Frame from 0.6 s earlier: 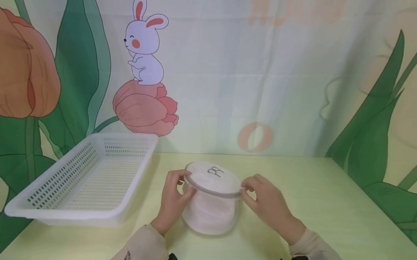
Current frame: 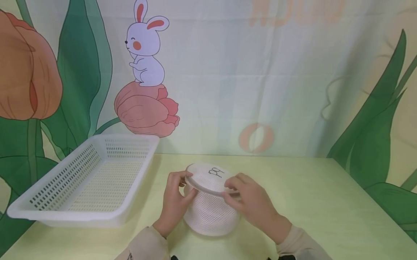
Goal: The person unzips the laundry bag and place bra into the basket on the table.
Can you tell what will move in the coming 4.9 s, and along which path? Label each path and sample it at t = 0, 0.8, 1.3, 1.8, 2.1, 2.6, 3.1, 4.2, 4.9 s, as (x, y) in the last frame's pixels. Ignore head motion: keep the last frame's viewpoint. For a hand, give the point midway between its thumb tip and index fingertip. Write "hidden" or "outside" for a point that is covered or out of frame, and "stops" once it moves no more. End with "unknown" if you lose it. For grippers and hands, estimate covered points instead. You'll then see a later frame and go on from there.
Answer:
left hand: (195, 177) (197, 179) (199, 181) (200, 181) (201, 182) (198, 178) (198, 176) (200, 186) (199, 189)
right hand: (224, 187) (216, 186) (212, 187) (210, 188) (212, 187) (216, 182) (221, 178) (255, 164) (265, 162)

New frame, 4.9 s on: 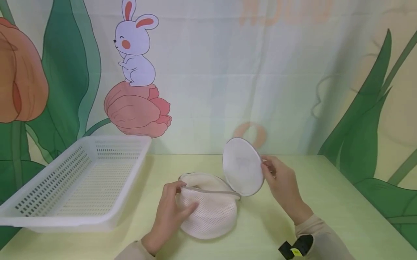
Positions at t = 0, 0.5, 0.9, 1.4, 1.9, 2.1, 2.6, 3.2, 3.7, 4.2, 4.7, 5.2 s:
right hand: (257, 160) (263, 161) (270, 165) (275, 175) (275, 182) (275, 183) (277, 183) (273, 180) (264, 178) (249, 181) (237, 191) (232, 196)

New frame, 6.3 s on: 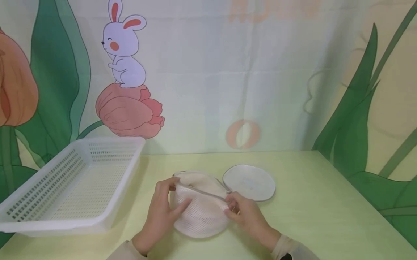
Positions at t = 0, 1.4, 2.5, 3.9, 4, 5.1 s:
left hand: (186, 184) (201, 185) (191, 194) stops

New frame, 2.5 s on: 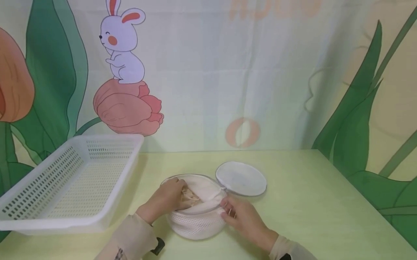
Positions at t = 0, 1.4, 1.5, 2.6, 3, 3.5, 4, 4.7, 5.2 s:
beige bra: (189, 197) (187, 197) (187, 198) (190, 196) (191, 194) (192, 189) (191, 185) (189, 183) (188, 182)
left hand: (190, 192) (188, 193) (189, 192) (190, 193) (189, 188) (185, 182) (181, 178) (178, 175) (176, 173)
right hand: (220, 205) (221, 203) (221, 203) (222, 203) (223, 202) (225, 200) (227, 199) stops

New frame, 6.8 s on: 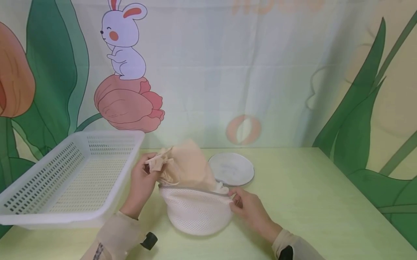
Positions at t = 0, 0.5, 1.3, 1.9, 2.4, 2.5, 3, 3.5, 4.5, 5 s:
beige bra: (182, 166) (182, 163) (175, 158) (151, 155) (122, 153) (117, 154) (103, 165) (91, 185) (88, 190) (87, 191)
left hand: (167, 158) (166, 156) (159, 148) (138, 141) (107, 143) (102, 145) (86, 158) (86, 171) (93, 175) (94, 175)

